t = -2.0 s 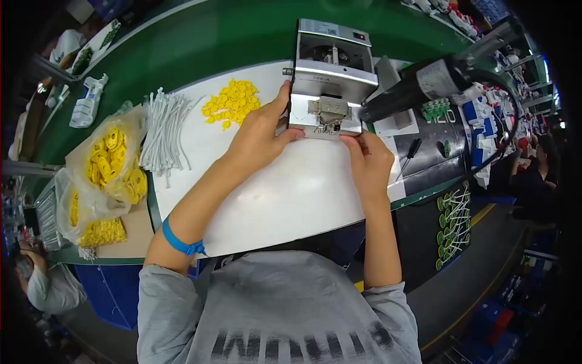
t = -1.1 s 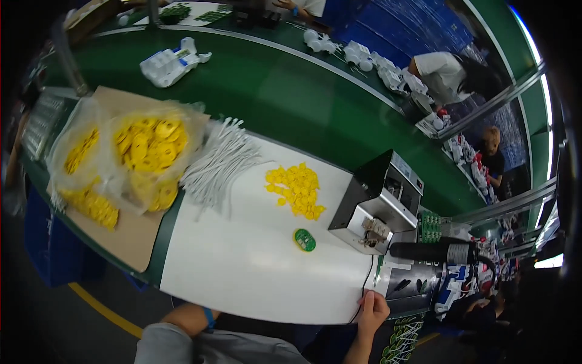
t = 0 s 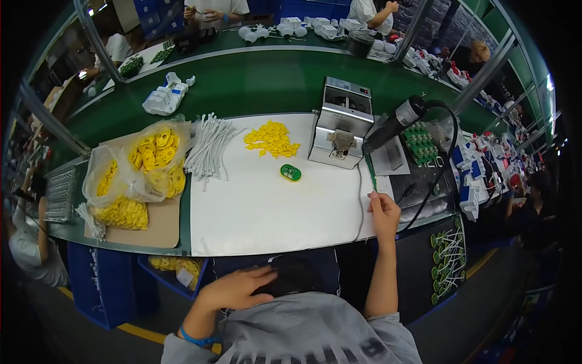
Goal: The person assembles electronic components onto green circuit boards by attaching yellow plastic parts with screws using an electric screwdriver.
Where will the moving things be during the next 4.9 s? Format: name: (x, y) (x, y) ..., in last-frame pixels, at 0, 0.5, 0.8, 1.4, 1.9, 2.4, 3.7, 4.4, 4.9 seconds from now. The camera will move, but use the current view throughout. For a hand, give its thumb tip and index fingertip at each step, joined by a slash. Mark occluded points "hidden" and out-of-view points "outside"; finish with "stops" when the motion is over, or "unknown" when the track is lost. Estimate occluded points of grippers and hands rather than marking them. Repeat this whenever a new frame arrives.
silver screw feeder machine: (342, 124) (342, 124) (342, 124) (342, 124) (342, 124) (342, 124) (340, 121) (354, 124) (352, 123)
black electric screwdriver: (396, 123) (398, 129) (389, 130) (364, 91) (352, 127) (336, 131) (403, 130) stops
green circuit board on yellow base: (290, 172) (295, 175) (306, 175) (319, 178) (319, 179) (320, 181) (300, 139) (310, 142) (275, 233)
left hand: (271, 296)/(277, 274) (297, 179)/(302, 147) (309, 174)/(307, 148) (320, 174)/(315, 158) (313, 175)/(311, 153) (311, 175)/(309, 153) (311, 139)/(318, 127) (314, 145)/(316, 131) (263, 242)/(270, 239)
right hand: (373, 193)/(368, 197) (377, 133)/(389, 116) (380, 124)/(377, 97) (335, 80)/(348, 77) (324, 116)/(334, 107) (309, 126)/(321, 117) (363, 141)/(369, 147) (375, 138)/(381, 137) (259, 177)/(262, 172)

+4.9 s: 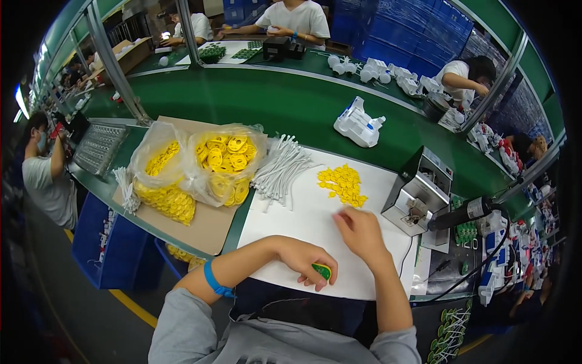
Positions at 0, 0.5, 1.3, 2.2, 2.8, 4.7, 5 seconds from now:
green circuit board on yellow base: (321, 271) (323, 258) (342, 217) (385, 277) (435, 315) hidden hidden
white connector cable: hidden hidden hidden (392, 294) (456, 314) hidden hidden
left hand: (324, 283)/(329, 280) (321, 270)/(335, 267) (346, 223)/(355, 207) (390, 266)/(387, 276) (435, 320)/(439, 305) (252, 156)/(245, 150) (248, 159)/(247, 150)
right hand: (338, 220)/(340, 216) (323, 180)/(323, 175) (349, 227)/(349, 227) (396, 309)/(390, 311) (432, 319)/(435, 316) (368, 218)/(371, 218) (358, 201)/(362, 200)

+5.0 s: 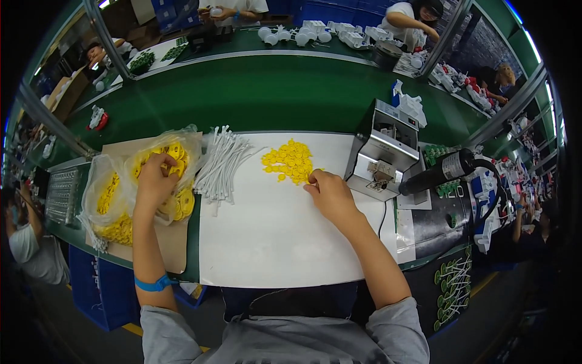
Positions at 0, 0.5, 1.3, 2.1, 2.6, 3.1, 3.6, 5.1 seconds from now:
yellow oval plastic base: (167, 167) (230, 173) (336, 223) (341, 220) (358, 226) (358, 241) (353, 241) (349, 239)
small yellow plastic button: (309, 181) (331, 214) (338, 221) (345, 217) hidden hidden hidden hidden
left hand: (174, 176)/(171, 167) (223, 180)/(220, 161) (333, 233)/(347, 201) (337, 230)/(350, 192) (348, 234)/(363, 198) (349, 248)/(364, 212) (344, 247)/(358, 218) (340, 245)/(346, 226)
right hand: (309, 186)/(314, 184) (326, 220)/(332, 215) (344, 222)/(344, 218) (347, 219)/(353, 217) (334, 268)/(325, 269) (388, 263)/(393, 258) (361, 281)/(364, 278) (369, 273)/(370, 270)

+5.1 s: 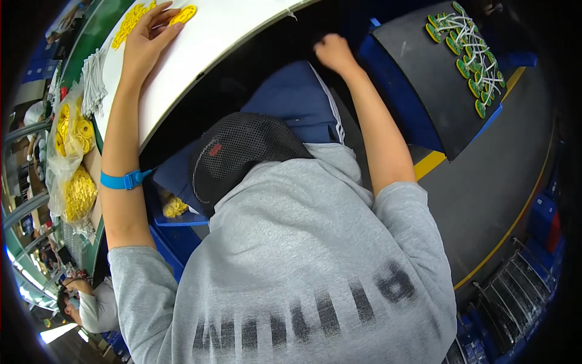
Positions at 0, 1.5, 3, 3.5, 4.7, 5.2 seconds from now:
yellow oval plastic base: (183, 15) (130, 6) (117, 31) (118, 19) (122, 20) outside
green oval circuit board: hidden outside (171, 28) (172, 21) (164, 27) outside
left hand: (170, 30)/(163, 10) (131, 18)/outside (121, 38)/(104, 16) (114, 30)/(107, 14) (127, 23)/(122, 15) outside

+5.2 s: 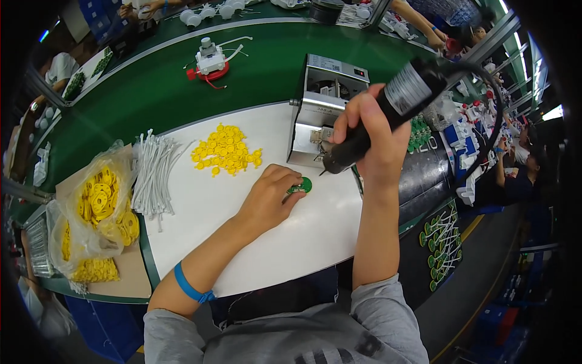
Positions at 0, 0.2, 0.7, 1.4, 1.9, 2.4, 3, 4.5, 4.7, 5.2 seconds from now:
black electric screwdriver: (387, 114) (374, 87) (383, 140) (363, 131) (353, 143) (345, 146) (374, 97) (315, 135) (326, 141) (390, 144)
yellow oval plastic base: (300, 187) (301, 187) (299, 186) (295, 187) (295, 186) (293, 185) (295, 186) hidden hidden (238, 187)
green oval circuit board: (301, 186) (302, 186) (300, 185) (296, 186) (296, 185) (294, 185) (296, 185) (291, 187) (292, 186) (238, 192)
left hand: (301, 196)/(300, 184) (301, 195)/(301, 183) (299, 195)/(298, 182) (296, 195)/(294, 182) (296, 195)/(294, 184) (294, 194)/(293, 182) (295, 194)/(294, 183) (294, 196)/(285, 172) (294, 194)/(285, 169) (245, 205)/(236, 180)
right hand: (361, 100)/(364, 96) (339, 74)/(358, 66) (348, 118)/(362, 110) (319, 122)/(337, 108) (319, 134)/(333, 125) (301, 149)/(316, 134) (323, 88)/(345, 78) (270, 153)/(280, 141) (287, 148)/(298, 129) (284, 209)/(304, 213)

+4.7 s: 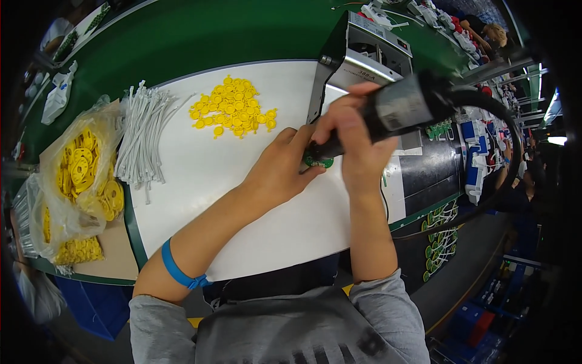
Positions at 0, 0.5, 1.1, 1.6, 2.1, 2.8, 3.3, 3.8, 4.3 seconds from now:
black electric screwdriver: (382, 114) (446, 132) stops
yellow oval plastic base: hidden (257, 158) (117, 122) (75, 128) (109, 119) (252, 162) (257, 166) (262, 168) (275, 174)
green oval circuit board: (319, 161) (256, 164) (114, 125) (73, 131) (105, 120) (252, 165) (261, 167) (267, 170) (279, 177)
white connector cable: hidden hidden hidden hidden hidden (277, 172) (289, 177) (294, 182) (287, 179)
left hand: (320, 170)/(314, 138) (265, 183)/(255, 148) (116, 123)/(118, 105) (68, 134)/(73, 109) (102, 121)/(112, 97) (262, 181)/(260, 146) (268, 182)/(269, 145) (272, 186)/(270, 145) (279, 191)/(284, 153)
right hand: (340, 113)/(354, 91) (312, 191)/(333, 196) (199, 146)/(201, 133) (149, 135)/(146, 127) (158, 138)/(149, 141) (292, 183)/(283, 163) (286, 179)/(288, 170) (289, 180)/(292, 175) (290, 181)/(292, 179)

